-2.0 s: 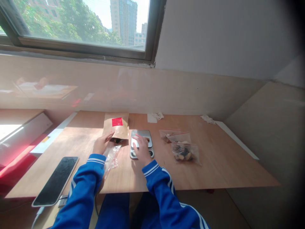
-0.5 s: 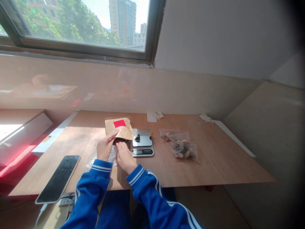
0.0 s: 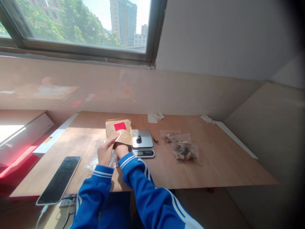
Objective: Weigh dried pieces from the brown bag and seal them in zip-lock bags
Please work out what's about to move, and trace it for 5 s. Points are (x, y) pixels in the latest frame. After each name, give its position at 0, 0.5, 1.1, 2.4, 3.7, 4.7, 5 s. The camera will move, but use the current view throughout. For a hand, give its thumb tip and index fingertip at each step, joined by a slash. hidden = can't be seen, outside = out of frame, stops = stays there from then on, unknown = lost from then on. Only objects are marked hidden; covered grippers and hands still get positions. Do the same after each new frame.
narrow brown dried piece: (155, 139) (155, 139) (155, 139) (156, 139) (148, 135) stops
round brown dried slice: hidden hidden (138, 147) (147, 142) stops

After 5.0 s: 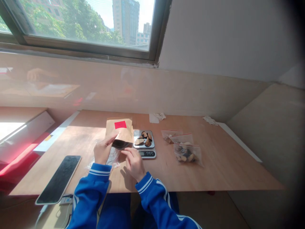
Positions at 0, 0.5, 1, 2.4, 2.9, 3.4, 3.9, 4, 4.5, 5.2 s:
brown paper bag with red label: (120, 131) (119, 131) (119, 132) (119, 131) (119, 131) (119, 131) (119, 132) (119, 131) (120, 129) (121, 123)

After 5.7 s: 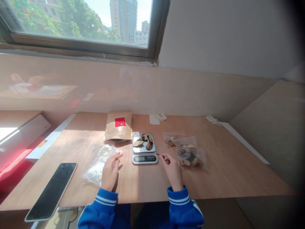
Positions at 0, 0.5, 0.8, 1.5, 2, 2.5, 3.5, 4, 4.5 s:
clear zip-lock bag: hidden hidden hidden hidden hidden (113, 157) (119, 173) (122, 166) hidden
black dried piece: (167, 160) (172, 156) stops
dark-backed dried slice: hidden hidden (161, 162) (143, 149) (142, 147) stops
left hand: (118, 160)/(122, 156) (117, 160)/(122, 157) (117, 159)/(122, 157) (117, 159)/(122, 158) (117, 160)/(122, 157) (116, 166)/(121, 160) (120, 166)/(119, 164) (109, 158)/(109, 160) unknown
right hand: (161, 156)/(161, 158) (179, 156)/(173, 154) (164, 156)/(160, 153) (142, 149)/(139, 148) (143, 154)/(141, 147) (161, 166)/(155, 165) (142, 168)/(140, 164) (139, 164)/(139, 164) (151, 144)/(149, 140)

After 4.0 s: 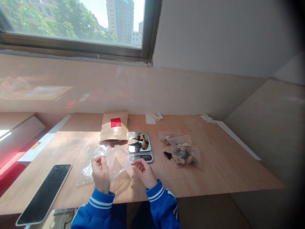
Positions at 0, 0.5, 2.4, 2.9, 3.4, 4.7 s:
clear zip-lock bag: (117, 167) hidden hidden hidden hidden (117, 152)
pale oval dried slice: (133, 141) (133, 141) hidden (131, 143) (129, 137) (117, 149)
right hand: (135, 165)/(135, 164) (147, 144)/(144, 140) (125, 146)/(122, 141) (133, 145)/(131, 139) (130, 143)/(131, 135) (142, 142)/(141, 135)

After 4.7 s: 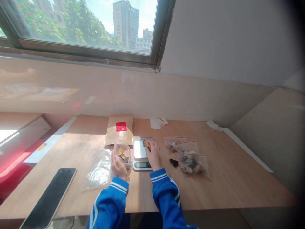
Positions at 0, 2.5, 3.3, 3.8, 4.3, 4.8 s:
clear zip-lock bag: (122, 156) (138, 167) (148, 169) (146, 172) stops
right hand: (147, 147)/(146, 140) (160, 162)/(157, 161) (165, 162)/(163, 157) (163, 162)/(161, 162) stops

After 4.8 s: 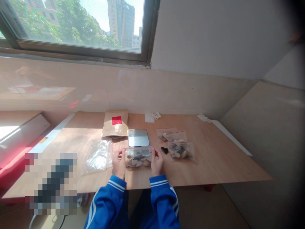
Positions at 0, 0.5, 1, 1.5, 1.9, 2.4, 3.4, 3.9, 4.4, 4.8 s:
left hand: (124, 151)/(125, 150) (127, 151)/(127, 150) (128, 151)/(127, 151) (129, 151)/(130, 149) (129, 152)/(129, 151) (129, 153)/(130, 152) (132, 154)/(132, 152) (133, 155)/(133, 153) (133, 156)/(133, 154) (133, 158)/(134, 155)
right hand: (154, 150)/(152, 149) (155, 150)/(153, 148) (155, 150)/(152, 151) (151, 152)/(151, 151) (151, 152)/(151, 152) (150, 153)/(151, 150) (149, 153)/(149, 151) (145, 153)/(144, 152) (144, 156)/(143, 154) (141, 157)/(140, 156)

